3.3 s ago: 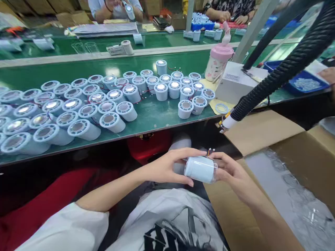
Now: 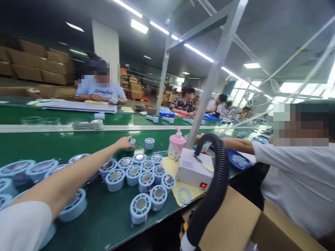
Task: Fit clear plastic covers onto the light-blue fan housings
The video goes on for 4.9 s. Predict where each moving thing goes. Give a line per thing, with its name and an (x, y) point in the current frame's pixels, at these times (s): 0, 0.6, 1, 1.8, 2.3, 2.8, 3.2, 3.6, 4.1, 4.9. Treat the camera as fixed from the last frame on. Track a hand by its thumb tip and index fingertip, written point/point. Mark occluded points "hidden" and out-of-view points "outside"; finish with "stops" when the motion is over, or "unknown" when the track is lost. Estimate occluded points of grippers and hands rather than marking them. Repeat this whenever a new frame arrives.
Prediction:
light-blue fan housing: (131, 144) (150, 150) stops
clear plastic cover: (131, 146) (151, 151) stops
light-blue fan housing: hidden (41, 233) outside outside outside outside outside outside outside outside
left hand: (141, 141)/(138, 138) (89, 226)/(69, 227) outside outside outside outside outside/(187, 241) outside unknown

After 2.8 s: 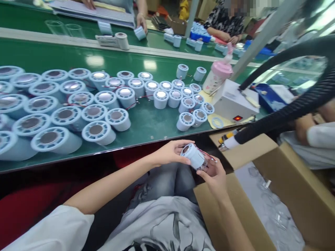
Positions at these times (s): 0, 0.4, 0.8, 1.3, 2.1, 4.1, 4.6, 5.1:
light-blue fan housing: (193, 155) (213, 147) (192, 168) (186, 181) (185, 178) hidden (164, 66) (164, 66)
clear plastic cover: (198, 160) (219, 153) (198, 170) (193, 184) (192, 180) hidden (166, 69) (166, 69)
light-blue fan housing: hidden hidden hidden hidden (132, 108) (132, 108) (131, 114) (157, 128)
left hand: (191, 166)/(196, 143) (210, 156)/(213, 140) (186, 184)/(198, 157) (180, 203)/(195, 166) (177, 200)/(194, 164) unknown
right hand: (198, 170)/(205, 157) (212, 160)/(218, 150) (195, 182)/(198, 161) (196, 191)/(196, 171) (200, 165)/(190, 179) unknown

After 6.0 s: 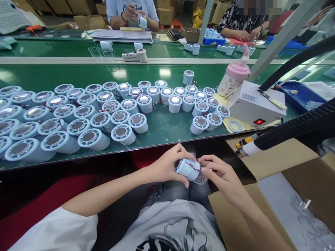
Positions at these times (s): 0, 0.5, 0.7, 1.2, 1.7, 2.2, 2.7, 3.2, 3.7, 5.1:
light-blue fan housing: (188, 169) (193, 170) (194, 175) (198, 177) (197, 178) (198, 178) (200, 174) (201, 178) (204, 177) hidden
clear plastic cover: (197, 174) (199, 172) (200, 177) (205, 180) (204, 180) (205, 181) (206, 176) (206, 180) (208, 178) hidden
left hand: (192, 189)/(196, 161) (194, 183)/(197, 156) (193, 194)/(200, 158) (195, 200)/(205, 155) (193, 201)/(205, 160) (191, 201)/(206, 163) (197, 189)/(202, 159) (194, 193)/(205, 158) (193, 188)/(207, 156) unknown
right hand: (201, 168)/(204, 182) (203, 187)/(200, 170) (204, 189)/(203, 172) (212, 183)/(208, 169) (211, 169)/(206, 170) (209, 161)/(200, 182) (212, 180)/(213, 164) (209, 191)/(203, 166) (210, 188)/(204, 165) (325, 210)/(332, 211)

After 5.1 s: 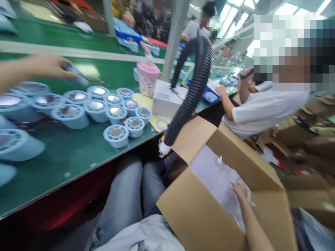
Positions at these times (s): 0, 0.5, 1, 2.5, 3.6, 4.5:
light-blue fan housing: (20, 146) (10, 167) (70, 186) (113, 222) (112, 229) (111, 223)

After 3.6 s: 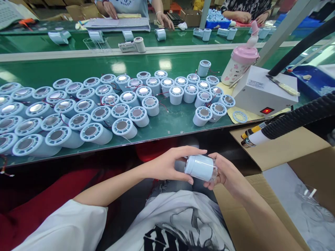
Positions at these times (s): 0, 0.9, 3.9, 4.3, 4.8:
light-blue fan housing: (199, 167) (199, 163) (183, 59) stops
clear plastic cover: (206, 169) (205, 165) (186, 62) stops
light-blue fan housing: (151, 105) (151, 105) (177, 135) (195, 166) (202, 166)
clear plastic cover: hidden hidden (221, 171) (212, 159) (208, 167)
left hand: (195, 187)/(209, 153) (196, 181)/(205, 151) (180, 117)/(181, 127) (203, 160)/(203, 161) (201, 185)/(210, 158)
right hand: (213, 157)/(207, 162) (218, 160)/(202, 165) (224, 181)/(217, 164) (210, 164)/(204, 157) (215, 160)/(215, 170)

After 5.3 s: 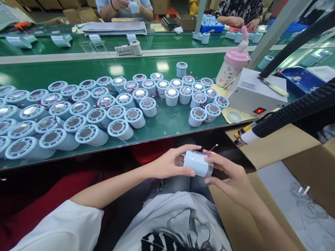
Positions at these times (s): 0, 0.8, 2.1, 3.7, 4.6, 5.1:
light-blue fan housing: (196, 163) (197, 169) (201, 170) hidden (163, 64) (163, 64)
clear plastic cover: (202, 165) (203, 170) (207, 172) hidden (163, 67) (163, 67)
light-blue fan housing: (148, 107) (148, 107) (148, 107) (148, 107) (160, 113) (180, 171)
left hand: (196, 176)/(202, 149) (193, 189)/(207, 155) (198, 187)/(207, 157) unknown
right hand: (205, 178)/(204, 161) (210, 175)/(206, 159) (223, 162)/(203, 173) unknown

